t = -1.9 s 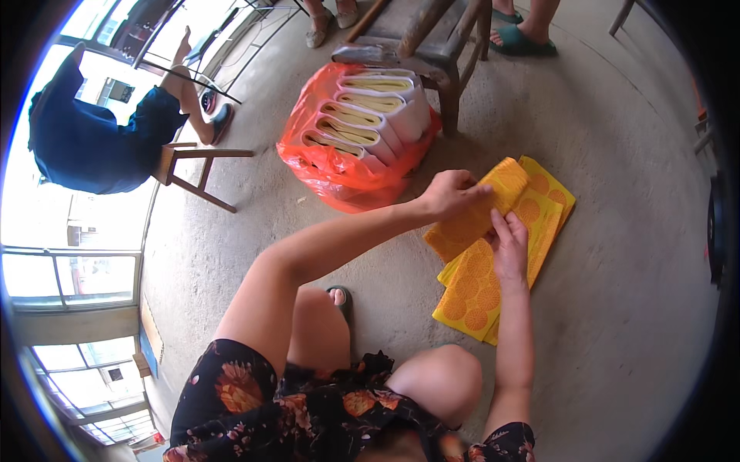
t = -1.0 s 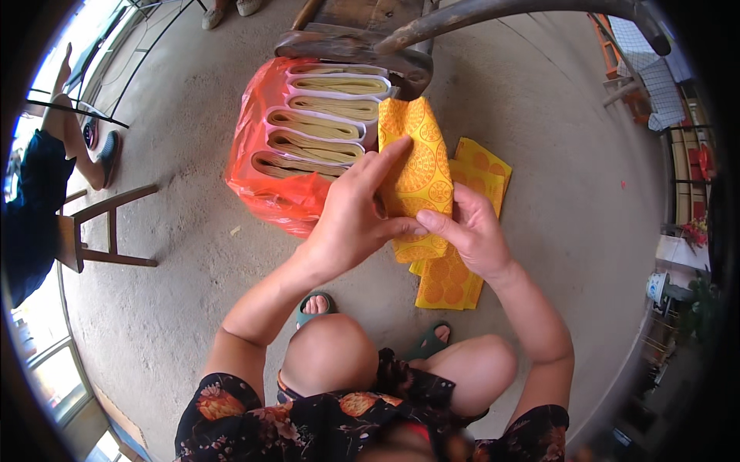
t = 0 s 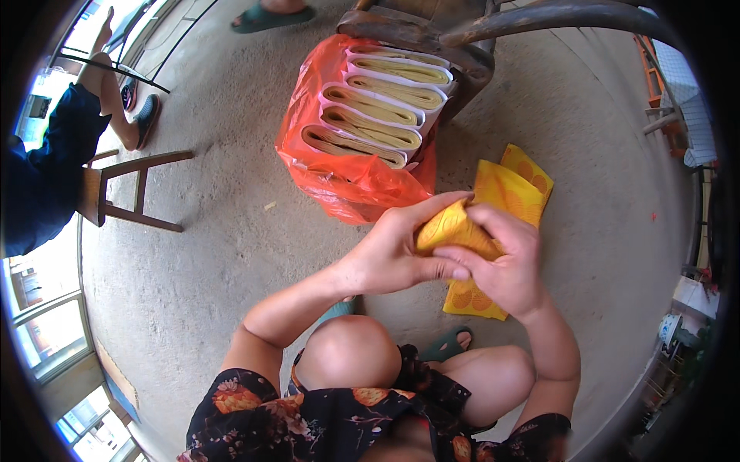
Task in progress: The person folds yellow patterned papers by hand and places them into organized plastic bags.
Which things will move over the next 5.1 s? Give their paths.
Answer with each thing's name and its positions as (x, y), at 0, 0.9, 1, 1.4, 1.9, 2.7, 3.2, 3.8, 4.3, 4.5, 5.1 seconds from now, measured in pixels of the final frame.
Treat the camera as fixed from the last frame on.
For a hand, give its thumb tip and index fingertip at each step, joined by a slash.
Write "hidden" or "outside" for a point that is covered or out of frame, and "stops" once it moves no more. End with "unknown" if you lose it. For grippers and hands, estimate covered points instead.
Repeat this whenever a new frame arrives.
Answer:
yellow patterned paper: (454, 230) (366, 138) (376, 141) (367, 149) (375, 146) (363, 146) (332, 175) (337, 175) (354, 198) stops
yellow patterned paper: (497, 214) (497, 214) (497, 214) (497, 214) (497, 214) (497, 214) (497, 214) (497, 214) (497, 214) (403, 285) (505, 288)
left hand: (467, 277)/(470, 200) (320, 242)/(312, 236) (319, 234)/(310, 228) (329, 222)/(325, 194) (327, 219)/(330, 186) (334, 212)/(339, 176) (323, 207)/(335, 189) (324, 199)/(337, 184) (342, 268)/(324, 266) (367, 275)/(366, 276) (525, 246)/(515, 244)
right hand: (444, 250)/(462, 224) (384, 146)/(388, 129) (389, 150)/(391, 134) (381, 153)/(385, 137) (389, 152)/(393, 140) (381, 155)/(387, 142) (354, 179)/(355, 178) (359, 180)/(362, 182) (422, 255)/(428, 250) (409, 270)/(419, 248) (483, 278)/(499, 253)

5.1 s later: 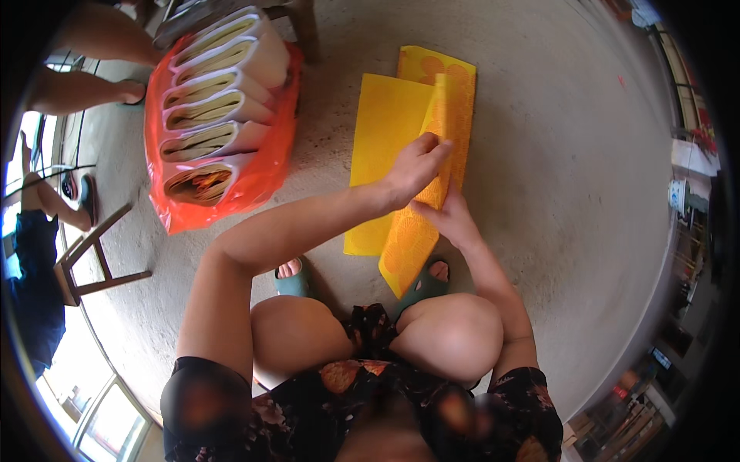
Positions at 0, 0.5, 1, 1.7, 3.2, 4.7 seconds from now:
yellow patterned paper: (416, 202) (439, 184) (436, 165) (431, 168) (434, 119) (442, 96)
left hand: (449, 143)/(443, 146) (381, 164)/(366, 154) (431, 178)/(419, 172) (383, 184)/(400, 176) (393, 128)/(390, 126) (426, 116)/(424, 90)
right hand: (417, 198)/(429, 163) (463, 191)/(456, 178) (453, 158)/(438, 155) (478, 164)/(445, 166) (450, 138)/(449, 134) (481, 109)/(487, 109)

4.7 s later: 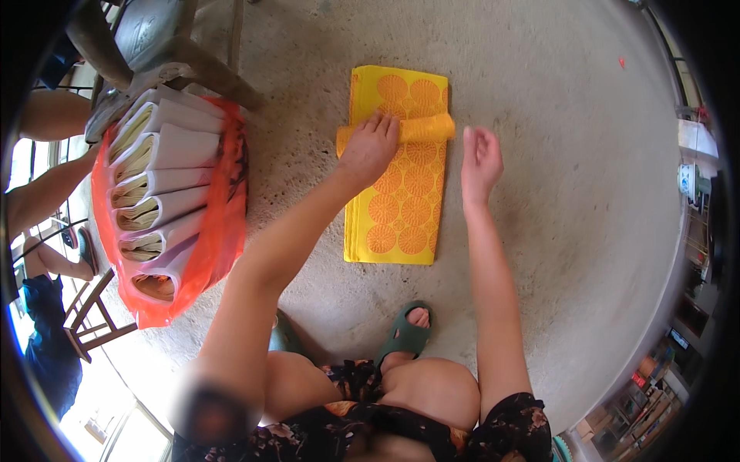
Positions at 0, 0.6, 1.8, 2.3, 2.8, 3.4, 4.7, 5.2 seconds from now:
yellow patterned paper: (399, 132) (278, 189) (157, 265) (174, 270) (126, 223) stops
left hand: (396, 146)/(391, 116) (245, 212)/(272, 185) (125, 259)/(145, 245) (119, 325)/(137, 290) (165, 286)/(142, 252) (171, 274)/(147, 257) (159, 277)/(150, 260) (161, 271)/(156, 245)
right hand: (460, 132)/(469, 128) (298, 184)/(288, 171) (164, 282)/(172, 254) (180, 281)/(174, 264) (119, 220)/(125, 208) (123, 219)/(128, 202) stops

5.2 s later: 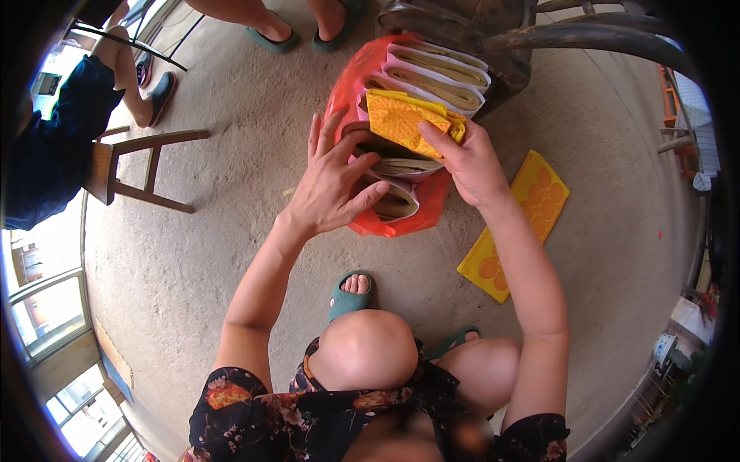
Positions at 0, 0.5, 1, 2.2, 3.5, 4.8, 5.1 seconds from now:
yellow patterned paper: (413, 122) (376, 146) hidden hidden hidden (375, 158) (375, 158)
yellow patterned paper: hidden hidden hidden (512, 224) (529, 236) (498, 224) (503, 230)
stack of yellow patterned papers: (523, 219) (523, 219) (523, 219) (523, 219) hidden (528, 237) (531, 247)
left hand: (389, 188)/(374, 159) (390, 196)/(381, 163) (386, 202)/(378, 165) (480, 245)/(471, 224) (482, 233)/(471, 211) (420, 216)/(427, 206) (456, 200)/(456, 189)
right hand: (426, 124)/(415, 114) (396, 146)/(399, 140) (388, 163)/(390, 159) (496, 260)/(500, 262) (517, 267)/(524, 266) (527, 264)/(528, 254) (523, 274)/(525, 267)

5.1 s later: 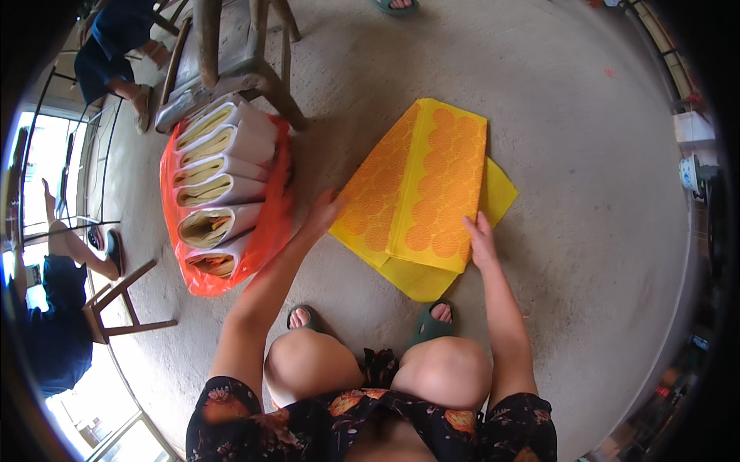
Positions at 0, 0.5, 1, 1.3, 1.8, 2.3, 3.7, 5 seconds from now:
yellow patterned paper: (410, 191) (363, 177) (346, 199) (409, 198) (440, 203) (431, 201) (392, 214) (440, 211)
stack of yellow patterned papers: (445, 187) (471, 202) (478, 188) stops
left hand: (343, 197)/(342, 186) (310, 153)/(307, 161) (253, 122)/(269, 124) (301, 187)/(307, 196) (404, 199)/(384, 176) (407, 186)/(391, 192) (353, 234)/(362, 208) (400, 249)/(425, 228)
right hand: (464, 217)/(464, 207) (490, 237)/(493, 227) (418, 198)/(401, 201) (481, 153)/(474, 159) (488, 197)/(488, 196) (413, 206)/(416, 204) (428, 220)/(416, 216) (474, 240)/(468, 230)

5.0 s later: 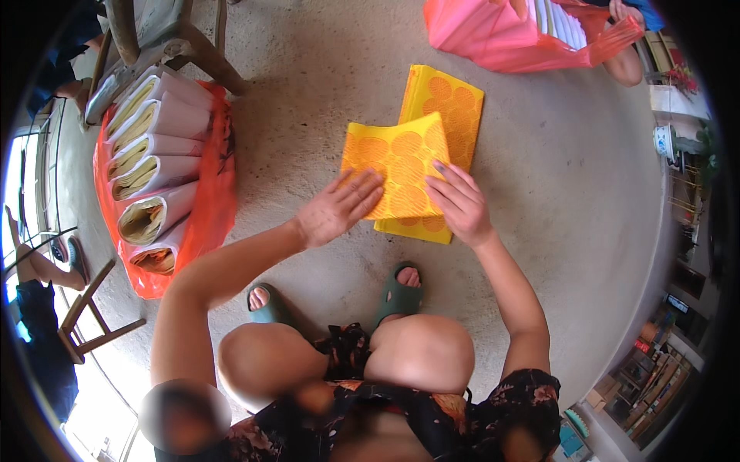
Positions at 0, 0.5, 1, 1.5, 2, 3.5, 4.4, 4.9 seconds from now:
yellow patterned paper: (395, 167) (418, 192) (419, 191) (421, 179) (416, 166) (174, 147) (127, 150) (130, 145)
left hand: (354, 213)/(380, 187) (381, 209)/(383, 200) (399, 224)/(415, 195) (398, 169)/(391, 160) (414, 177)/(420, 150) (122, 207)/(127, 200) (146, 210)/(136, 190) (159, 211)/(133, 183)
right hand: (437, 197)/(429, 187) (441, 223)/(443, 216) (442, 202)/(448, 212) (447, 184)/(447, 180) (471, 156)/(478, 152) (174, 159)/(178, 123) (128, 150)/(134, 128) (132, 147)/(139, 125)

